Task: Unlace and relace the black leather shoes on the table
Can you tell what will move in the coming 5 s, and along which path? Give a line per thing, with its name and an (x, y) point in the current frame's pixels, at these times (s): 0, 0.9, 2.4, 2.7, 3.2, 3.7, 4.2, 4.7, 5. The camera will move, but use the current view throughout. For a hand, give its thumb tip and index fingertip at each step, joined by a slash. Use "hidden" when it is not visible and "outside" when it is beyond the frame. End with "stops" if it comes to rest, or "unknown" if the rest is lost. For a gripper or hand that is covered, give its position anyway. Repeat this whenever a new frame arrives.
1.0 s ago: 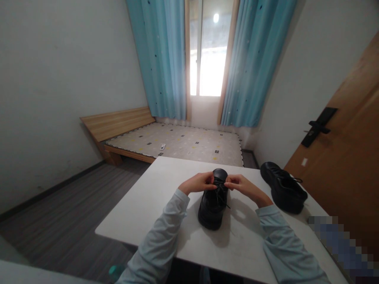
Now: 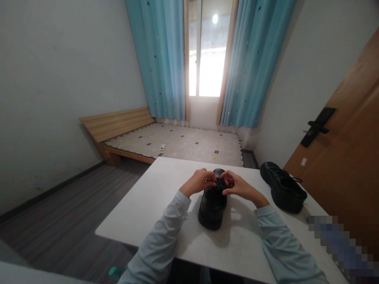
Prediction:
left hand: (215, 185)/(216, 183) (223, 179)/(221, 178) (223, 187)/(215, 192) (226, 190)/(220, 195) (227, 192)/(216, 195) (222, 178)/(216, 187) (216, 170)/(212, 181) (218, 173)/(213, 177) (218, 174)/(209, 180)
right hand: (221, 194)/(222, 179) (209, 188)/(209, 179) (212, 189)/(210, 179) (214, 188)/(210, 180) (214, 188)/(210, 182) (210, 189)/(210, 178) (219, 182)/(218, 180) (218, 181)/(218, 182) (219, 178)/(221, 181)

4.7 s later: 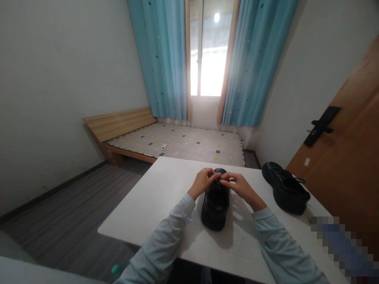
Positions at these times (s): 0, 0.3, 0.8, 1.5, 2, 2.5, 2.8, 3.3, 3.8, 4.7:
black shoelace: (217, 181) (218, 180) (222, 180) (220, 180) (219, 179) (221, 180) stops
left hand: (221, 173)/(216, 177) (221, 174)/(212, 180) (222, 179)/(216, 185) (222, 174)/(221, 181) (219, 173)/(216, 173) (223, 182)/(220, 184) (226, 184)/(221, 184) (227, 183)/(221, 183) (223, 181)/(221, 178) (220, 178)/(221, 178)
right hand: (220, 181)/(221, 182) (221, 178)/(223, 181) (227, 175)/(225, 174) (221, 181)/(218, 183) (221, 178)/(220, 184) (223, 177)/(221, 179) (222, 177)/(221, 178) (223, 175)/(223, 175) (225, 171)/(228, 175) (227, 171)/(230, 176)

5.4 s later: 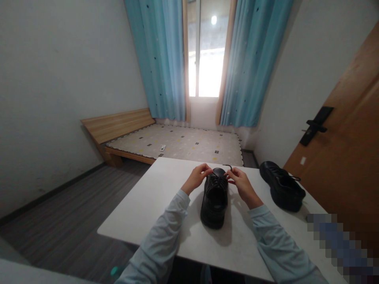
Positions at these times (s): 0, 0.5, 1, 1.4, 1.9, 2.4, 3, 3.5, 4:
left hand: (213, 170)/(211, 173) (212, 168)/(211, 173) (214, 169)/(211, 173) (212, 167)/(213, 172) (211, 166)/(210, 172) (213, 169)/(208, 174) (217, 176)/(213, 179) (215, 187)/(214, 186) (217, 184)/(214, 184)
right hand: (226, 171)/(228, 175) (229, 173)/(228, 174) (230, 171)/(229, 174) (230, 172)/(228, 173) (232, 173)/(228, 174) (229, 175)/(227, 178) (231, 169)/(233, 172) (224, 189)/(227, 188) (225, 191)/(224, 196)

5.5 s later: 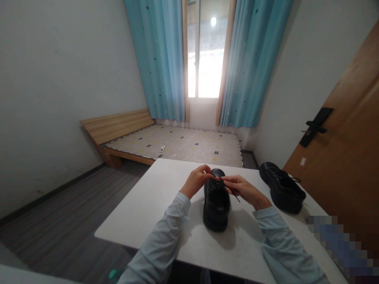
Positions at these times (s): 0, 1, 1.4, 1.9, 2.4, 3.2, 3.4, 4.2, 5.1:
left hand: (211, 176)/(214, 179) (218, 179)/(218, 177) (221, 182)/(220, 181) (221, 183)/(218, 183) (220, 184)/(217, 183) (212, 185)/(211, 187) (214, 186)/(212, 186) (217, 183)/(211, 188) (214, 188)/(207, 191)
right hand: (223, 181)/(215, 181) (220, 181)/(215, 181) (219, 183)/(216, 182) (220, 184)/(221, 185) (223, 183)/(225, 184) (231, 188)/(232, 189) (230, 188)/(231, 188) (226, 184)/(231, 192) (228, 190)/(235, 197)

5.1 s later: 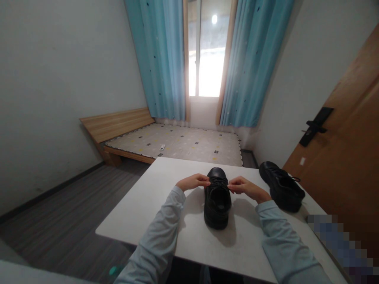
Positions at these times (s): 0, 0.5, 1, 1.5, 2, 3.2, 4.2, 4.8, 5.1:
black leather shoe: (217, 199) (217, 199) (217, 199) (216, 198) (216, 196) (250, 178) stops
black shoelace: (219, 184) (219, 182) (250, 165) stops
left hand: (213, 185)/(206, 188) (210, 172)/(208, 180) (210, 176)/(213, 170) (208, 176)/(210, 174) (207, 174)/(210, 173) (205, 175)/(209, 175) (204, 177)/(207, 178) stops
right hand: (227, 187)/(233, 193) (227, 181)/(229, 190) (230, 167)/(229, 167) (217, 212)/(214, 207) (217, 212)/(213, 210) (254, 180)/(252, 179) (257, 184)/(257, 180) (262, 180)/(263, 173) (254, 184)/(257, 174)

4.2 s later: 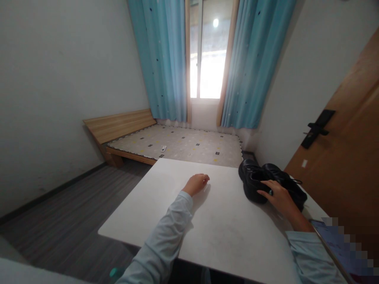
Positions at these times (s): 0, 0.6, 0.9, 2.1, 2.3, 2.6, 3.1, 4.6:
black leather shoe: (253, 181) (254, 182) (254, 182) (253, 182) (249, 184) (234, 193) (222, 203) (221, 199)
left hand: (206, 180)/(209, 181) (206, 181)/(209, 182) (206, 181)/(209, 182) (207, 180)/(210, 181) (207, 180)/(210, 181) (207, 178)/(210, 179) (208, 178)/(211, 179) (224, 188)/(226, 179)
right hand: (259, 188)/(259, 184) (264, 184)/(265, 177) (255, 187)/(259, 178) (251, 182)/(255, 180) (247, 186)/(250, 185) (234, 204)/(237, 205) (220, 219)/(221, 226) (231, 196)/(228, 192)

